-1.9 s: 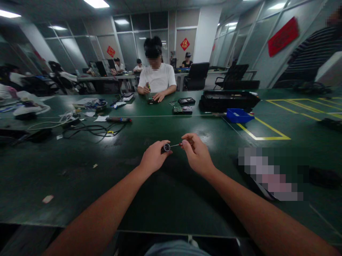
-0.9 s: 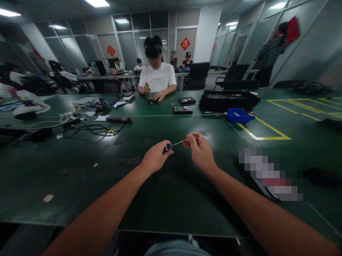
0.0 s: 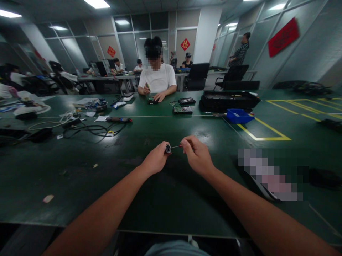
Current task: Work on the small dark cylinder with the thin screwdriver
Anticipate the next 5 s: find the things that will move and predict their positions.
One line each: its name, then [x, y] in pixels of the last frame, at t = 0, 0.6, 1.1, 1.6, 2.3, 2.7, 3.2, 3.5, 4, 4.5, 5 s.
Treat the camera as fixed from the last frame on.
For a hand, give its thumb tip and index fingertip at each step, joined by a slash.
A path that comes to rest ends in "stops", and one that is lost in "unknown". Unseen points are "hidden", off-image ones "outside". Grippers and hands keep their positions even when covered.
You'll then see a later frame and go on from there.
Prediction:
thin red-handled screwdriver: [181, 146] [186, 142] [181, 143] [181, 145] [185, 142] [183, 145] [179, 147] [179, 153] [181, 151] stops
left hand: [170, 152]/[170, 150] [169, 152]/[169, 149] [170, 152]/[170, 149] [170, 152]/[169, 150] [169, 154]/[170, 151] [170, 156]/[173, 150] [168, 155]/[169, 149] [167, 155]/[168, 151] [169, 154]/[172, 150] [173, 154]/[177, 146] [171, 154]/[177, 148]
right hand: [182, 142]/[181, 145] [191, 133]/[188, 138] [183, 138]/[185, 143] [184, 140]/[181, 141] [190, 134]/[187, 138] [185, 138]/[184, 141] [182, 147]/[179, 147] [174, 154]/[175, 157] [174, 153]/[171, 152] [174, 150]/[174, 146] [174, 152]/[173, 153]

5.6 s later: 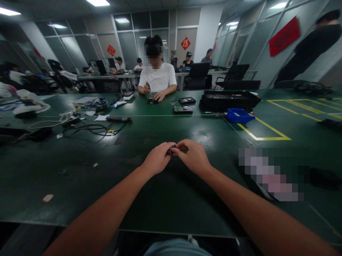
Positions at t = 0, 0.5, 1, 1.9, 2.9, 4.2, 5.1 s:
thin red-handled screwdriver: [182, 148] [182, 148] [183, 147] [182, 141] [181, 144] [182, 144] [185, 141]
left hand: [172, 153]/[178, 147] [174, 155]/[180, 149] [171, 150]/[173, 144] [171, 150]/[172, 145] [171, 151]/[172, 143] stops
right hand: [174, 149]/[176, 149] [174, 150]/[179, 149] [183, 138]/[183, 145] [187, 137]/[184, 137] [183, 138]/[190, 151] [185, 141]/[181, 136] [192, 133]/[188, 136]

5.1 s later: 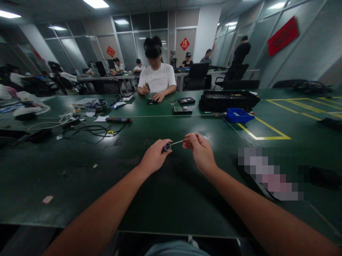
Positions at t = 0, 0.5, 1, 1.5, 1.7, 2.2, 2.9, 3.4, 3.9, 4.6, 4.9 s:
thin red-handled screwdriver: [184, 141] [185, 141] [180, 144] [181, 141] [186, 142] [188, 148] [184, 149] [182, 150] [183, 149] [184, 147] [182, 143]
small dark cylinder insert: hidden hidden hidden hidden hidden [191, 164] [188, 163] [174, 151] [173, 150] hidden hidden
left hand: [170, 150]/[173, 142] [170, 152]/[172, 144] [170, 151]/[171, 143] [169, 150]/[171, 141] [169, 152]/[172, 143] [169, 154]/[170, 144] [169, 156]/[171, 147] [169, 153]/[173, 145] [173, 154]/[179, 148] [173, 154]/[178, 149] [170, 151]/[172, 145]
right hand: [191, 133]/[187, 136] [189, 134]/[187, 137] [182, 140]/[184, 144] [186, 137]/[184, 137] [191, 133]/[189, 138] [193, 132]/[189, 139] [188, 164]/[190, 164] [176, 153]/[172, 152] [175, 150]/[173, 145] [175, 148]/[178, 144] [178, 144]/[174, 142]

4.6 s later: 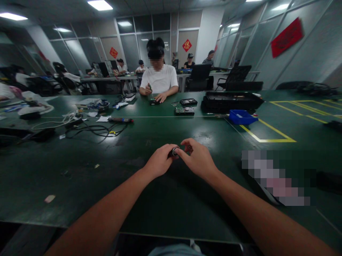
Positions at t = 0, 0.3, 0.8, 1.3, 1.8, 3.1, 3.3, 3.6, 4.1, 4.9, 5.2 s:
small dark cylinder with silver rim: [173, 152] [169, 149] stops
left hand: [176, 156]/[181, 150] [172, 152]/[175, 146] [171, 152]/[174, 145] stops
right hand: [178, 149]/[181, 146] [181, 146]/[177, 143] [194, 139]/[189, 135] [189, 139]/[188, 140] [187, 143]/[184, 140] [186, 140]/[195, 155] [187, 138]/[197, 154] [184, 143]/[195, 157] [180, 148]/[187, 154] [184, 145]/[181, 143] [186, 143]/[186, 139]

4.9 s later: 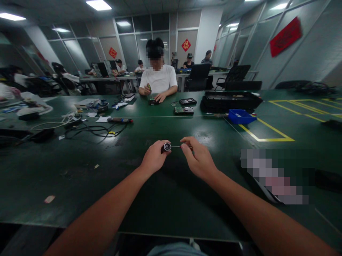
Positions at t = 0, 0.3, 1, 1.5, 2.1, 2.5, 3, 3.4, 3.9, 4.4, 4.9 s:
thin red-handled screwdriver: [181, 147] [182, 145] [186, 142] [184, 144] [182, 145] [182, 142] [187, 142] [183, 146] [181, 146] [187, 142] [185, 143]
right hand: [183, 145]/[180, 143] [185, 143]/[185, 139] [190, 137]/[188, 139] [185, 140]/[187, 144] [183, 144]/[183, 142] [187, 138]/[185, 139] [192, 135]/[189, 139] [183, 141]/[189, 148] [182, 146]/[180, 145] [193, 133]/[190, 138] [189, 136]/[187, 139]

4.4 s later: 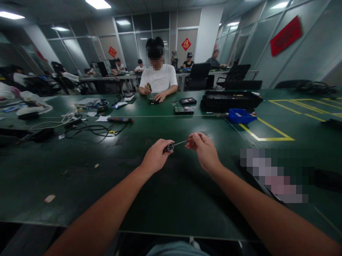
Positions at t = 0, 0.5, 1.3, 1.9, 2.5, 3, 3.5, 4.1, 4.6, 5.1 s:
thin red-handled screwdriver: [188, 141] [186, 142] [182, 145] [189, 142] [184, 143] [181, 145] [182, 142] [186, 141] [183, 143] [182, 145]
right hand: [193, 132]/[190, 137] [190, 135]/[188, 139] [183, 144]/[182, 145] [194, 133]/[191, 138] [186, 138]/[186, 141] [181, 144]/[184, 144] [187, 139]/[185, 138] [192, 134]/[189, 138] [186, 138]/[186, 142] [185, 144]/[181, 145]

